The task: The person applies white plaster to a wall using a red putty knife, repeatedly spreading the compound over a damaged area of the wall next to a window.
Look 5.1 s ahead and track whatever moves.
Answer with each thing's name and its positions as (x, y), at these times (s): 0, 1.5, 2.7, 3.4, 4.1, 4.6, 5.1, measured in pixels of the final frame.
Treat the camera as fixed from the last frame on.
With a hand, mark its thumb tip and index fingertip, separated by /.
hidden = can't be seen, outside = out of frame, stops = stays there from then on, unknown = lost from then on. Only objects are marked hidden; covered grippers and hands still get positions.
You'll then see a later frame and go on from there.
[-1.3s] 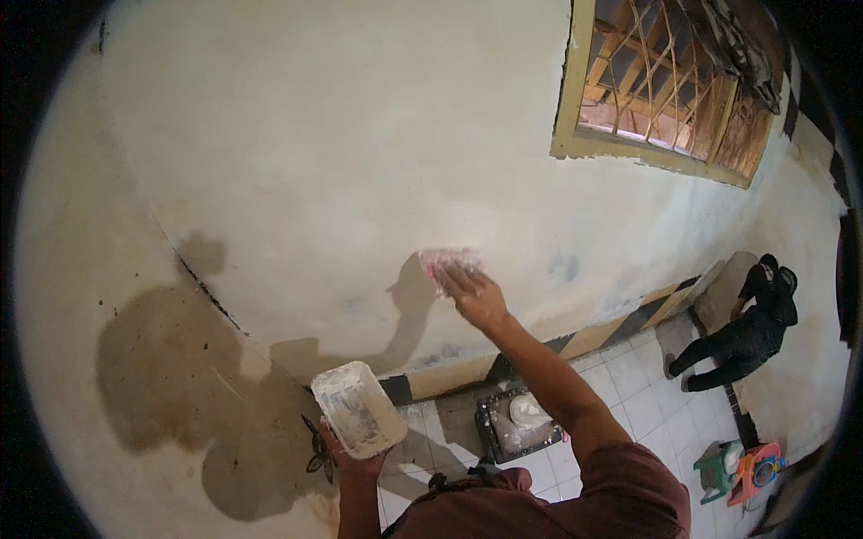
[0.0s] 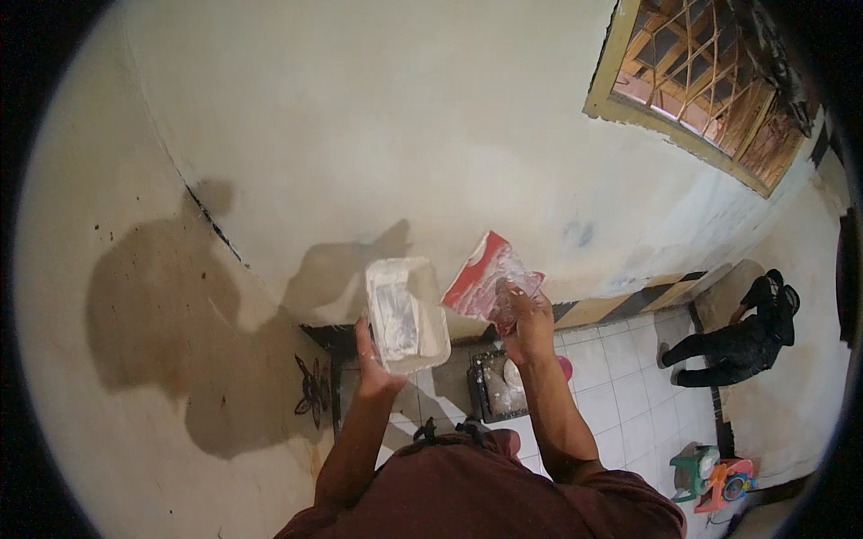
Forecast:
red putty knife: (491, 283) (456, 308) (481, 237) (424, 126) (421, 50) (423, 133) (412, 30)
white rectangular plastic plaster tub: (407, 314) (431, 312) (396, 339) (361, 353) (341, 362) (308, 353) (318, 351)
left hand: (361, 316)/(392, 297) (393, 305)/(418, 308) (354, 340)/(393, 322) (369, 376)/(356, 340) (302, 372)/(332, 344) (272, 359)/(305, 337) (284, 353)/(319, 335)
right hand: (511, 288)/(505, 286) (466, 305)/(465, 318) (493, 252)/(491, 247) (430, 151)/(416, 125) (414, 85)/(426, 56) (442, 155)/(421, 130) (412, 69)/(413, 39)

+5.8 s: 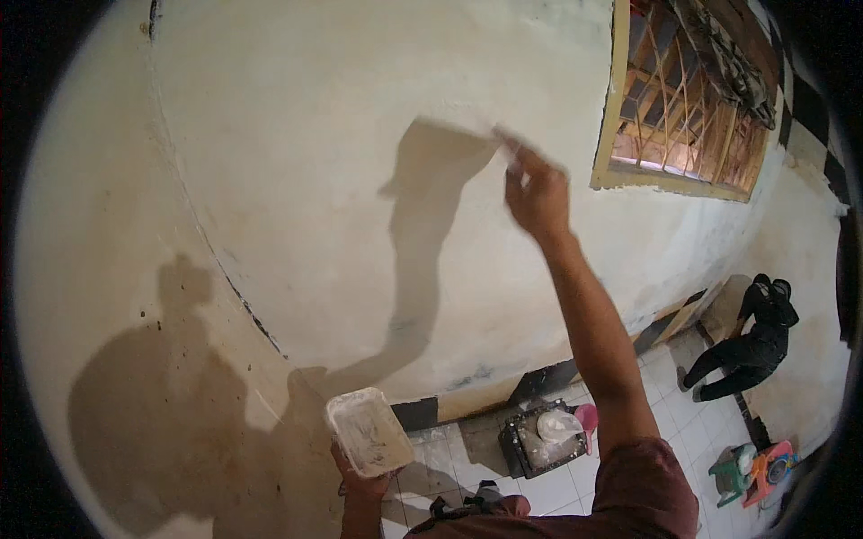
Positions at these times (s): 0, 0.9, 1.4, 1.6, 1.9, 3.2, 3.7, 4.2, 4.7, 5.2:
red putty knife: (507, 143) (440, 218) (457, 146) (453, 148) (453, 158) (492, 159) (569, 113) (398, 138) (434, 273) (504, 75)
right hand: (518, 157)/(502, 127) (455, 222)/(433, 208) (462, 168)/(439, 149) (473, 166)/(448, 146) (469, 188)/(441, 166) (496, 194)/(475, 171) (557, 125)/(565, 116) (410, 162)/(391, 133) (450, 288)/(424, 275) (500, 110)/(491, 84)

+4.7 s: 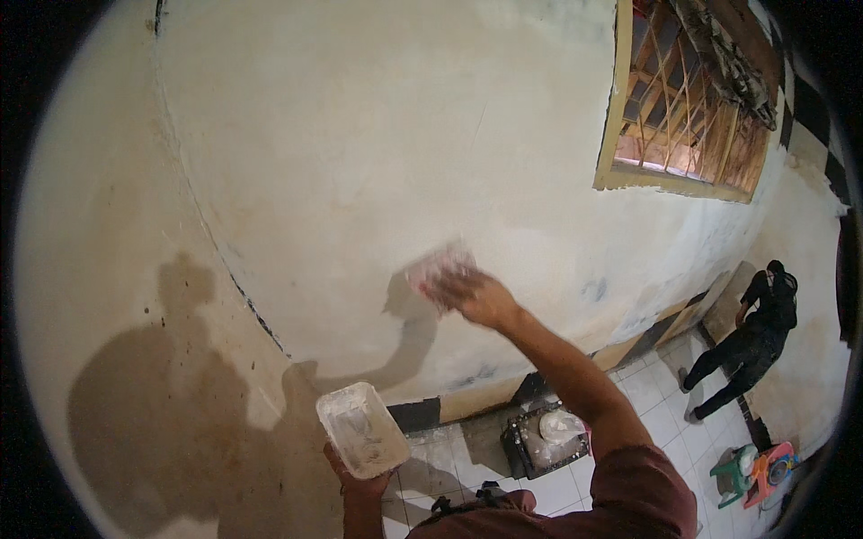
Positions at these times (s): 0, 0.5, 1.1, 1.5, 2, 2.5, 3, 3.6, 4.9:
red putty knife: (441, 272) (511, 77) (462, 238) (467, 306) (448, 215) (427, 218) (506, 172) (413, 150) (422, 244)
right hand: (456, 288)/(430, 275) (507, 111)/(499, 85) (468, 265)/(456, 241) (482, 318)/(467, 298) (441, 251)/(446, 227) (425, 261)/(409, 235) (489, 191)/(501, 169) (419, 194)/(399, 170) (439, 264)/(413, 251)

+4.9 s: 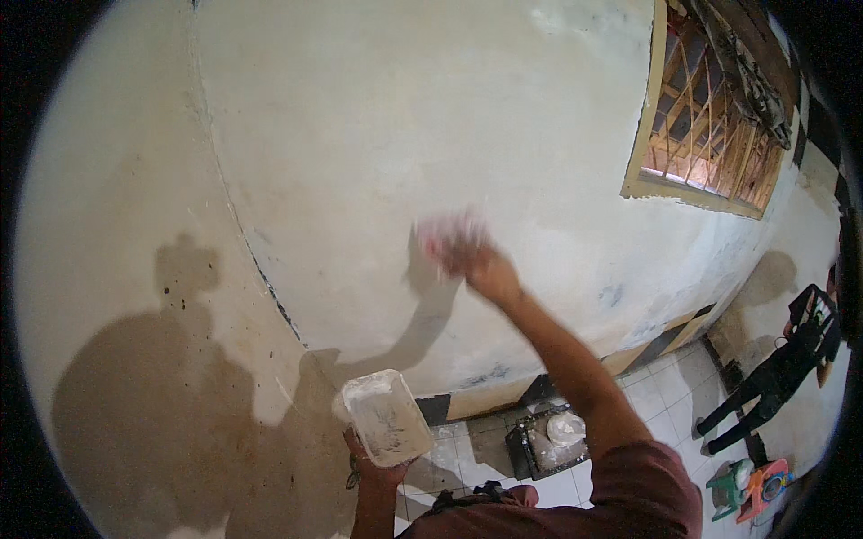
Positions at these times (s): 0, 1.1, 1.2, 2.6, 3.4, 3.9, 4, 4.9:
red putty knife: (452, 239) (543, 105) (543, 111) (450, 260) (411, 283) (464, 207) (451, 297) (521, 364)
white rectangular plastic plaster tub: (387, 418) (397, 411) (401, 411) (394, 422) (396, 435) (394, 439) (386, 443) (416, 417)
left hand: (348, 425)/(380, 403) (359, 414)/(393, 396) (362, 412)/(396, 393) (353, 426)/(385, 407) (352, 440)/(384, 416) (358, 448)/(389, 427) (362, 453)/(380, 427) (385, 436)/(405, 405)
right hand: (467, 259)/(442, 245) (551, 145)/(537, 114) (552, 141)/(539, 108) (435, 288)/(434, 267) (411, 304)/(401, 288) (467, 234)/(454, 220) (458, 306)/(439, 292) (525, 381)/(522, 376)

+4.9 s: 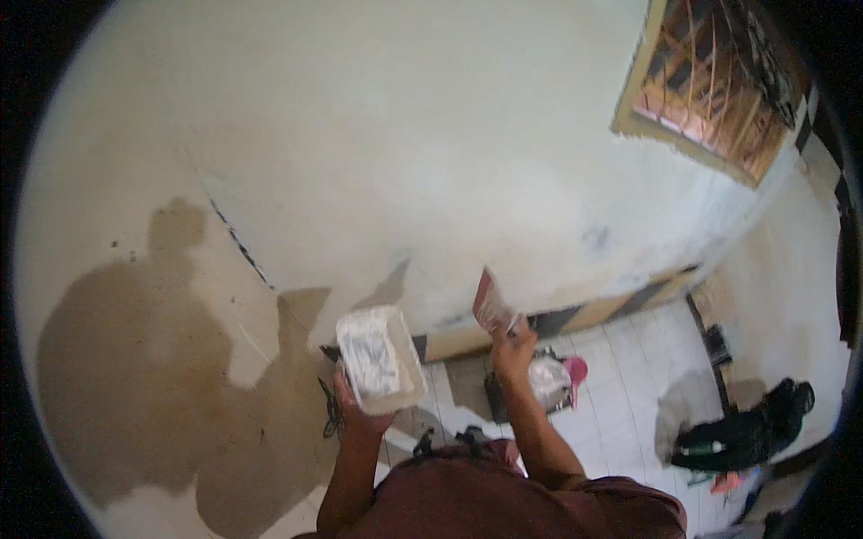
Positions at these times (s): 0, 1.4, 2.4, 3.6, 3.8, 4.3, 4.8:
red putty knife: (494, 305) (562, 334) (583, 329) (574, 327) (574, 324) (568, 327) (572, 317)
white rectangular plastic plaster tub: (380, 360) (537, 326) (546, 327) (551, 335) (542, 332) (547, 333) (532, 325)
left hand: (347, 380)/(369, 346) (485, 313)/(529, 308) (510, 316)/(529, 310) (520, 327)/(535, 319) (504, 330)/(528, 320) (516, 326)/(531, 319) (502, 326)/(522, 311)
right hand: (498, 323)/(495, 317) (581, 335)/(574, 327) (595, 329)/(594, 334) (583, 324)/(578, 332) (588, 327)/(585, 328) (579, 325)/(575, 330) (585, 319)/(580, 321)

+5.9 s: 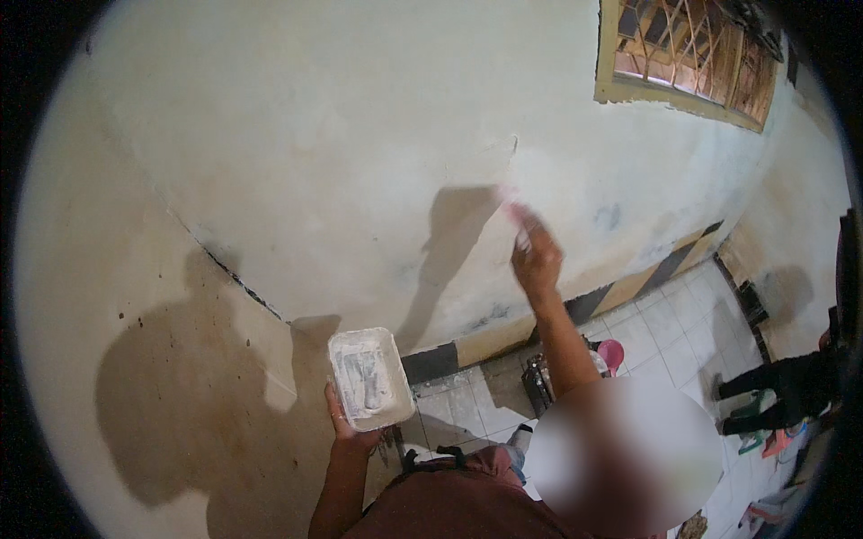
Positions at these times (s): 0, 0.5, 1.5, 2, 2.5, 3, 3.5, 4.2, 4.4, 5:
red putty knife: (512, 212) (419, 211) (484, 189) (532, 222) (539, 167) (492, 197) (548, 207) (416, 205) (442, 265) (365, 232)
white rectangular plastic plaster tub: (371, 379) (397, 373) (401, 365) (397, 365) (400, 368) (395, 366) (400, 369) (367, 379) stops
left hand: (331, 379)/(361, 361) (355, 382)/(385, 361) (361, 372)/(388, 350) (353, 373)/(379, 348) (359, 373)/(388, 349) (355, 374)/(382, 349) (359, 375)/(389, 354) (324, 392)/(353, 363) (329, 391)/(357, 366) (334, 384)/(360, 364)
right hand: (522, 232)/(520, 206) (434, 241)/(432, 215) (486, 222)/(485, 201) (544, 241)/(529, 227) (533, 193)/(544, 170) (494, 222)/(483, 197) (550, 222)/(550, 202) (412, 235)/(398, 204) (454, 282)/(432, 262) (354, 262)/(354, 230)

